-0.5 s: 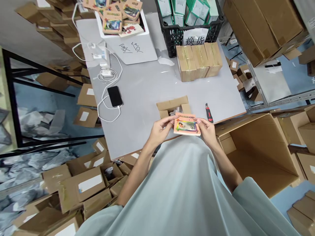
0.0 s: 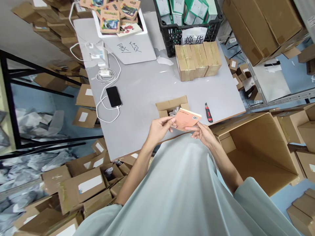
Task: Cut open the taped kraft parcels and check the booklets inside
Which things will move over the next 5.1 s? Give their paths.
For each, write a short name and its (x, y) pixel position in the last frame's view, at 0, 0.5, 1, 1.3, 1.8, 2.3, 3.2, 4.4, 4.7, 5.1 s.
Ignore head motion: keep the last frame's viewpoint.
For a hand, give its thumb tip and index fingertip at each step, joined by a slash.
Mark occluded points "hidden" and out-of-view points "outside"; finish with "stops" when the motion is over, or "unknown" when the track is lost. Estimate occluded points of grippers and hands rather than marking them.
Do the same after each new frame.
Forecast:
pink illustrated booklet: (187, 120) (184, 121) (186, 117) (187, 120) (189, 112) (187, 119) (184, 118) (147, 78) (109, 8) (113, 4)
left hand: (176, 118)/(176, 118) (180, 124)/(179, 119) (184, 125)/(182, 117) (182, 122)/(183, 122) (191, 128)/(193, 123) (185, 117)/(182, 121) (178, 123)/(175, 122) (107, 71)/(115, 70) outside (137, 111)/(137, 114)
right hand: (195, 118)/(189, 125) (191, 122)/(190, 117) (189, 119)/(185, 118) (192, 120)/(187, 119) (188, 120)/(185, 120) (189, 119)/(187, 119) (189, 121)/(189, 120) (124, 66)/(132, 69) outside/(102, 5) (182, 93)/(186, 95)

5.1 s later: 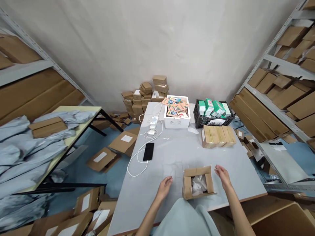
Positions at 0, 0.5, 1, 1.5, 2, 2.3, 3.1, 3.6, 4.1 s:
open kraft box with plastic padding: (198, 183) (201, 178) (192, 188) (109, 235) outside hidden hidden hidden hidden
left hand: (177, 176)/(174, 178) (193, 185)/(188, 181) (181, 202)/(176, 196) outside outside (134, 218)/(137, 210) (223, 160)/(222, 157) (227, 153)/(226, 150) (226, 172)/(226, 169)
right hand: (214, 166)/(216, 166) (212, 180)/(211, 179) (206, 189)/(202, 183) outside/(135, 223) outside (170, 213)/(171, 211) (231, 154)/(231, 152) (224, 142)/(228, 138) (230, 143)/(234, 141)

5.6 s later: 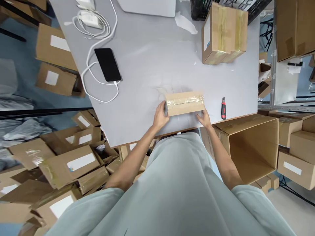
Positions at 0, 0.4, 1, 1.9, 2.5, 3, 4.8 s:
taped kraft parcel with white label: (185, 104) (183, 98) (185, 98) (186, 108) (186, 107) (185, 106) (184, 114)
left hand: (170, 112)/(167, 102) (174, 112)/(172, 108) (173, 105)/(168, 104) (169, 110)/(167, 107) (169, 107)/(168, 105) (169, 117)/(168, 110) (167, 113)/(167, 114)

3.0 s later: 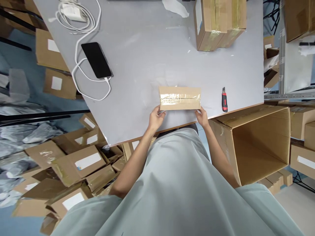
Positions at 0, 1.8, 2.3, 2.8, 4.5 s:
taped kraft parcel with white label: (180, 98) (178, 106) (187, 107) (182, 103) (174, 100)
left hand: (165, 111)/(164, 105) (160, 106)/(161, 108) (165, 105)/(168, 107) (169, 105)/(168, 102) (155, 87)/(165, 90)
right hand: (194, 109)/(192, 105) (197, 102)/(194, 106) (208, 103)/(207, 103) unknown

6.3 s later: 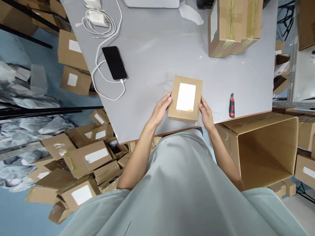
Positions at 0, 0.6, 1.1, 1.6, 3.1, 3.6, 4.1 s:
red and black utility knife: (232, 106) (232, 106) (232, 106) (232, 106) (232, 106) (231, 102) (208, 99)
left hand: (171, 97)/(175, 92) (171, 112)/(166, 108) (167, 98)/(164, 93) (177, 91)/(175, 86) (232, 57)/(225, 52) (226, 110)/(225, 105) (163, 96)/(156, 92)
right hand: (199, 103)/(197, 93) (196, 96)/(198, 89) (199, 111)/(200, 107) (223, 98)/(221, 97) (243, 70)/(247, 67) (225, 106)/(227, 104) (204, 94)/(203, 97)

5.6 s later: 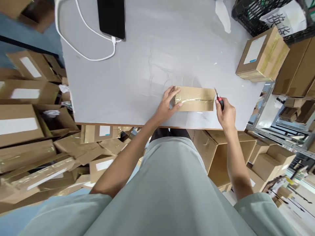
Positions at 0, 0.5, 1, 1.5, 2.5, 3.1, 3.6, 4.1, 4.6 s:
taped kraft parcel with white label: (193, 99) (189, 99) (189, 97) (189, 96) (188, 98) (196, 98) (182, 100) (198, 100) (210, 107)
red and black utility knife: (220, 101) (191, 101) (191, 100) (190, 100) (206, 99) (225, 101) (221, 108) (224, 113) (226, 115)
left hand: (181, 105)/(180, 90) (182, 105)/(181, 90) (183, 104)/(181, 90) (182, 104)/(181, 89) (182, 104)/(180, 90) (181, 103)/(179, 89) (159, 101)/(151, 88) (182, 108)/(176, 95) (189, 99)/(186, 96)
right hand: (216, 101)/(215, 102) (190, 103)/(196, 101) (191, 103)/(196, 99) (189, 101)/(195, 99) (204, 100)/(211, 101) (223, 103)/(227, 102) (215, 100)/(211, 106) (215, 107)/(211, 107) (218, 110)/(215, 112)

